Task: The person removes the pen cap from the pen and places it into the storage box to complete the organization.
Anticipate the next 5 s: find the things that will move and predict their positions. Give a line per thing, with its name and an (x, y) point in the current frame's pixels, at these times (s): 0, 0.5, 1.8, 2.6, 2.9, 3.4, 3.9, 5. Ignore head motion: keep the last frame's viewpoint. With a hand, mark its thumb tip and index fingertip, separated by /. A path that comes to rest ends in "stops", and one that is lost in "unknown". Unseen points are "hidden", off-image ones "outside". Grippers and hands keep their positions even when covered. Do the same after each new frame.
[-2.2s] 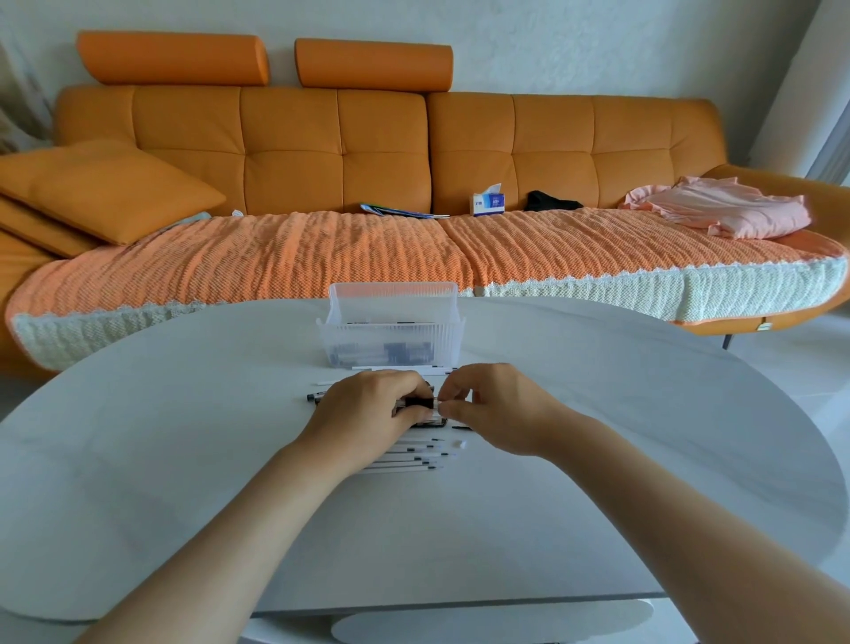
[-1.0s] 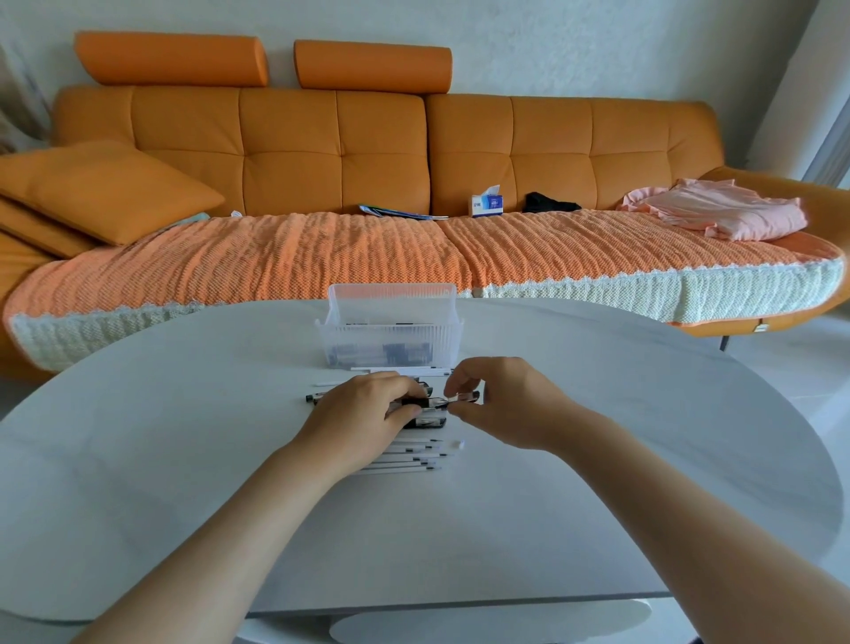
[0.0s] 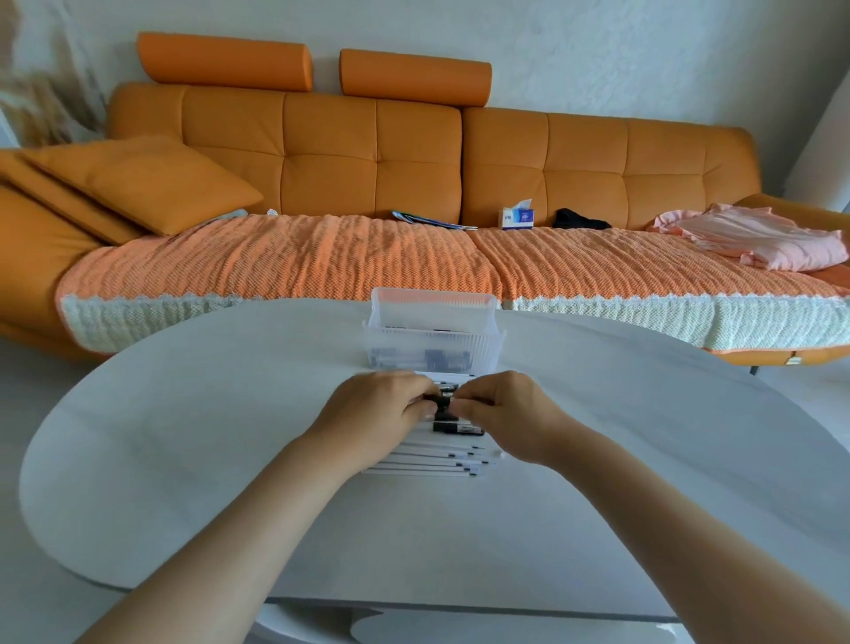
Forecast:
clear pen with black grip: (432, 398) (416, 358) hidden hidden hidden hidden hidden hidden
clear pen cap with black clip: (454, 398) (463, 363) hidden hidden hidden hidden hidden hidden
white pen refill: hidden hidden hidden (464, 435) (465, 415) (460, 416) (460, 416) (432, 446)
left hand: (435, 400)/(435, 396) (402, 357)/(403, 339) (442, 391)/(445, 376) (456, 423)/(457, 427) (459, 410)/(454, 411) (453, 413)/(448, 414) (454, 411)/(454, 413) (449, 454)/(446, 436)
right hand: (456, 401)/(477, 425) (456, 360)/(433, 351) (485, 387)/(468, 390) (495, 429)/(489, 430) (495, 416)/(489, 415) (486, 412)/(482, 415) (482, 413)/(487, 423) (469, 425)/(460, 419)

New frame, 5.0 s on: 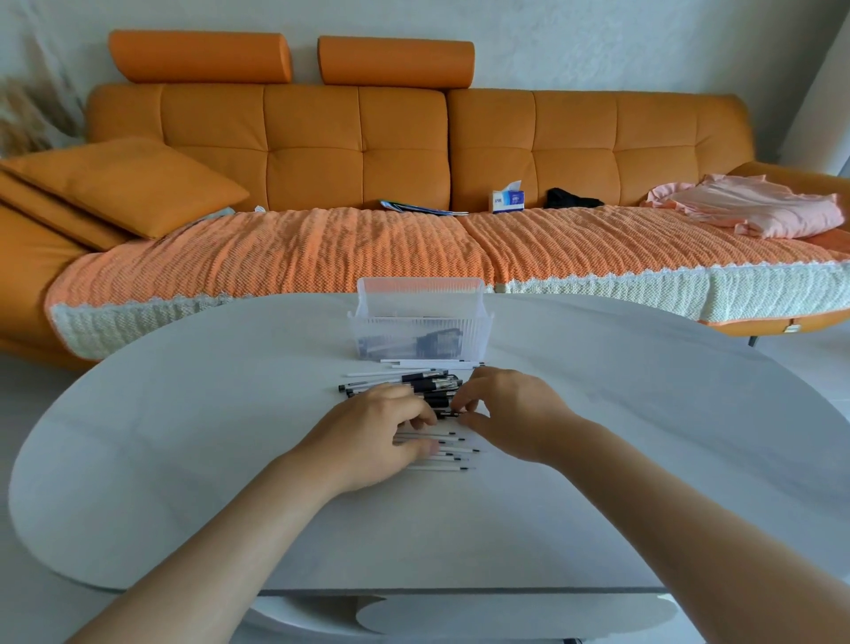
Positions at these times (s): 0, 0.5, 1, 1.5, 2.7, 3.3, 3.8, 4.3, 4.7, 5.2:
clear pen with black grip: (437, 413) (423, 385) (426, 393) (425, 393) (416, 391) (423, 396) (429, 398) (432, 397) (425, 399) (424, 400)
clear pen cap with black clip: (453, 413) (456, 388) (450, 392) (452, 392) (491, 412) (495, 421) stops
left hand: (437, 440)/(435, 422) (422, 394)/(420, 369) (430, 398)/(432, 386) (441, 399)/(434, 394) (423, 388)/(433, 384) (442, 396)/(441, 390) (433, 393)/(435, 390) (433, 389)/(434, 394) (444, 400)/(439, 395) (446, 398)/(441, 395)
right hand: (458, 410)/(449, 405) (454, 391)/(451, 390) (443, 392)/(439, 398) (451, 391)/(462, 407) (490, 417)/(483, 406) (469, 393)/(459, 391) (454, 403)/(453, 394) (449, 416)/(451, 389) (456, 411)/(457, 396) (457, 407)/(459, 397)

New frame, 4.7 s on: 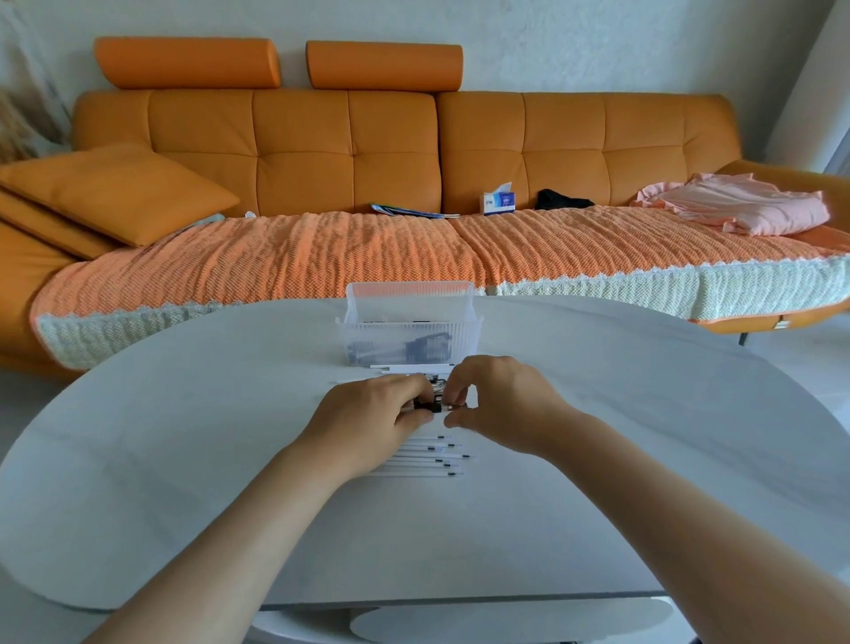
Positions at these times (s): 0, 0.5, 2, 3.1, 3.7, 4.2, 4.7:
clear pen with black grip: (416, 404) (415, 405) (381, 406) (395, 392) (390, 396) (376, 367) (388, 381)
silver pen tip cone: hidden (444, 405) (455, 402) (486, 413) stops
left hand: (431, 406)/(427, 401) (433, 404)/(429, 401) (400, 403)/(405, 395) (406, 388)/(418, 370) (400, 394)/(412, 379) (391, 374)/(398, 348) (411, 379)/(408, 371)
right hand: (444, 417)/(445, 402) (445, 412)/(447, 403) (453, 404)/(446, 391) (468, 360)/(453, 356) (457, 363)/(462, 372) (453, 360)/(452, 363) (455, 375)/(439, 377)

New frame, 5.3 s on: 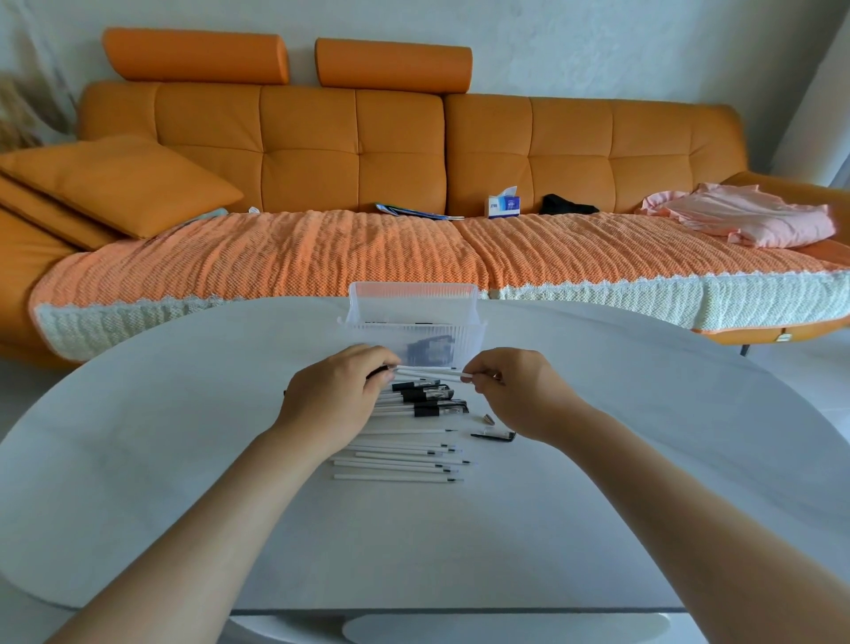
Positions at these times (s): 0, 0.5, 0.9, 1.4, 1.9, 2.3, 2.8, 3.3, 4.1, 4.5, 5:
clear pen with black grip: (372, 373) (391, 396) (388, 394) (400, 398) (419, 396) (430, 398) (417, 391) (417, 398) stops
silver pen tip cone: (487, 420) (487, 420) (487, 420) (487, 420) (487, 420) (487, 420) (487, 420) (482, 414) (466, 401) (448, 400) (444, 403)
white pen refill: (432, 373) (440, 392) (431, 391) (430, 394) hidden hidden hidden hidden hidden hidden hidden
left hand: (387, 367)/(397, 363) (409, 392)/(421, 383) (409, 389)/(417, 372) (426, 397)/(429, 390) (445, 394)/(448, 395) (451, 391)/(452, 398) (440, 386)/(443, 388) (441, 396)/(445, 390) (440, 396)/(440, 392) (440, 399)/(441, 394) (443, 406)/(439, 402)
right hand: (481, 370)/(465, 379) (456, 394)/(441, 377) (464, 386)/(459, 390) (440, 395)/(437, 389) (454, 395)/(457, 404) (467, 390)/(476, 410) (482, 399)/(482, 409) (484, 412)/(473, 408) (471, 401)/(470, 400) (455, 404)/(455, 401) (447, 401)/(448, 403)

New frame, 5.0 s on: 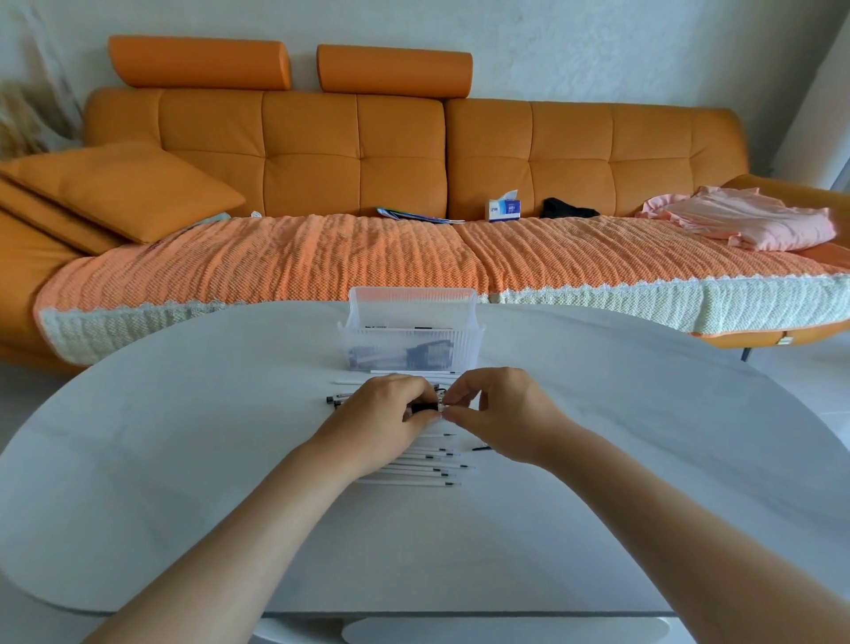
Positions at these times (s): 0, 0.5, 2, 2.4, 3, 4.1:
clear pen with black grip: (416, 408) (422, 409) (415, 411) (421, 411) (421, 401) (378, 365)
clear pen cap with black clip: (482, 447) (482, 447) (485, 448) (491, 413) (459, 401) (414, 367)
silver pen tip cone: (442, 408) (451, 410) (451, 413) (459, 415) hidden hidden
left hand: (441, 410)/(437, 406) (454, 413)/(449, 406) (436, 416)/(445, 406) (442, 416)/(449, 409) (432, 403)/(439, 405) (384, 368)/(384, 340)
right hand: (444, 405)/(446, 407) (452, 403)/(455, 419) (485, 445)/(483, 436) (481, 417)/(480, 408) (452, 399)/(459, 416) (411, 361)/(394, 358)

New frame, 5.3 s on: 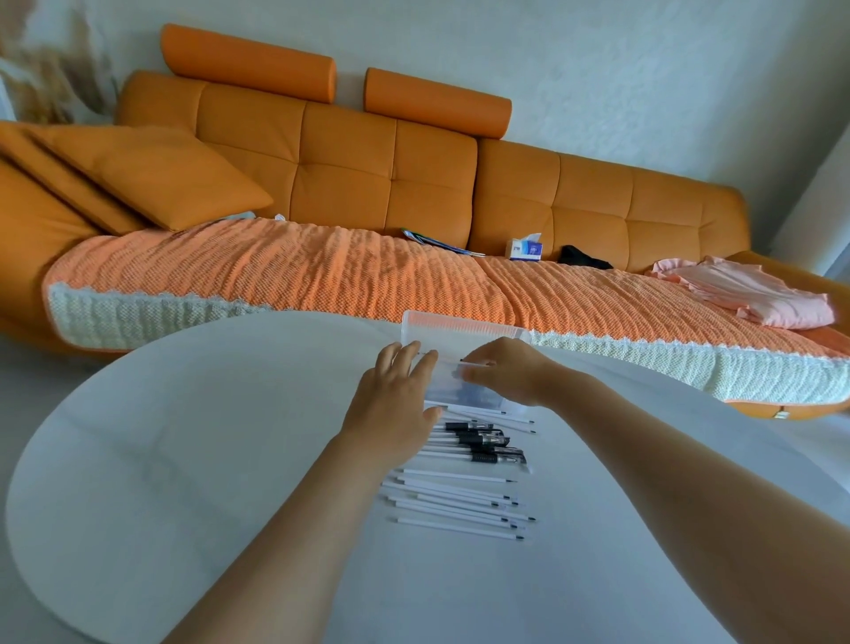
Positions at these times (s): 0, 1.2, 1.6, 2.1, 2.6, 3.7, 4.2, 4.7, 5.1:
clear pen with black grip: (465, 454) (465, 454) (465, 454) (465, 454) (465, 454) (465, 454) (465, 454) (451, 442) (456, 434)
white pen refill: (456, 475) hidden (504, 467) (503, 449) (495, 441) (506, 456) hidden hidden hidden
left hand: (443, 398)/(435, 342) (499, 461)/(500, 463) (502, 456)/(501, 464) (494, 448)/(492, 451) (486, 442)/(482, 448) (505, 457)/(503, 462) (500, 472)/(504, 472) (480, 448)/(485, 424) (490, 439)/(495, 432)
right hand: (460, 367)/(461, 371) (527, 466)/(540, 466) (539, 459)/(532, 463) (547, 452)/(535, 458) (520, 451)/(517, 448) (520, 459)/(529, 476) (523, 452)/(511, 444) (515, 455)/(512, 447) (519, 457)/(513, 430)

